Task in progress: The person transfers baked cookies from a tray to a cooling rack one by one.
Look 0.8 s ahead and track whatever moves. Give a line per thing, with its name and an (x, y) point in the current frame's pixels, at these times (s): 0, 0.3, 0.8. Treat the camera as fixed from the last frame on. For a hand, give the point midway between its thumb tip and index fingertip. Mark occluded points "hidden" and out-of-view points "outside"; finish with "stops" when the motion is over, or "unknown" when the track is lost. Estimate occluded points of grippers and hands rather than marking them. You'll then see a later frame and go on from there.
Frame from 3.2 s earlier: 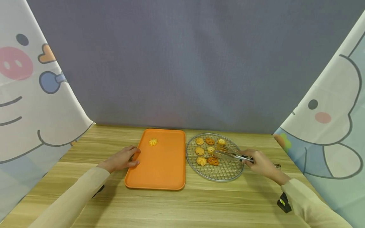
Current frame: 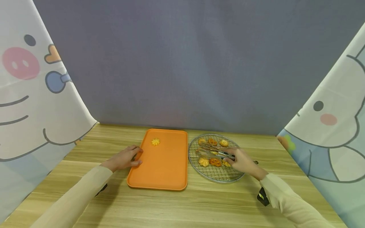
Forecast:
metal tongs with black grips: (219, 153) (210, 153) (197, 149)
right hand: (223, 157) (214, 155) (200, 152)

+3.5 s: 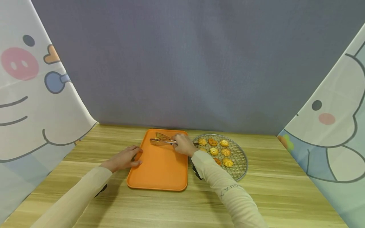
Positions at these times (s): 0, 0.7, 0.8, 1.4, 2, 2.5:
metal tongs with black grips: (169, 142) (169, 142) (169, 142) (170, 141) (175, 141) (182, 146)
yellow swirl cookie: (156, 141) (157, 140) (157, 140) (158, 140) (162, 139) (169, 142)
right hand: (170, 144) (170, 144) (170, 144) (171, 143) (176, 143) (184, 146)

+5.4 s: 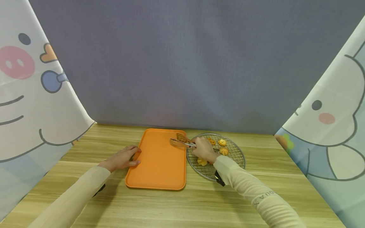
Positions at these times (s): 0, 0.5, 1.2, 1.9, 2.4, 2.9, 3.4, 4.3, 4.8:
metal tongs with black grips: (188, 144) (186, 142) (186, 142) (187, 141) (188, 142) (189, 142) (189, 143) (194, 144) (205, 147)
yellow swirl cookie: (175, 142) (175, 142) (175, 141) (175, 141) (176, 142) (177, 142) (177, 142) (180, 143) (191, 145)
right hand: (190, 148) (189, 146) (188, 144) (189, 143) (190, 144) (191, 144) (191, 144) (196, 146) (208, 149)

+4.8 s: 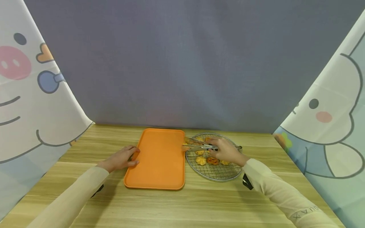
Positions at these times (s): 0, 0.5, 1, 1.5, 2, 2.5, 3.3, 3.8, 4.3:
metal tongs with black grips: (204, 146) (218, 151) (228, 157) (234, 164) (235, 168) (235, 168) (238, 159) (245, 150) (250, 145)
yellow swirl cookie: (189, 145) (202, 149) (211, 154) (213, 163) (213, 168) stops
right hand: (207, 148) (222, 153) (234, 160) (241, 166) (243, 170) (242, 172) (246, 162) (252, 155) (259, 150)

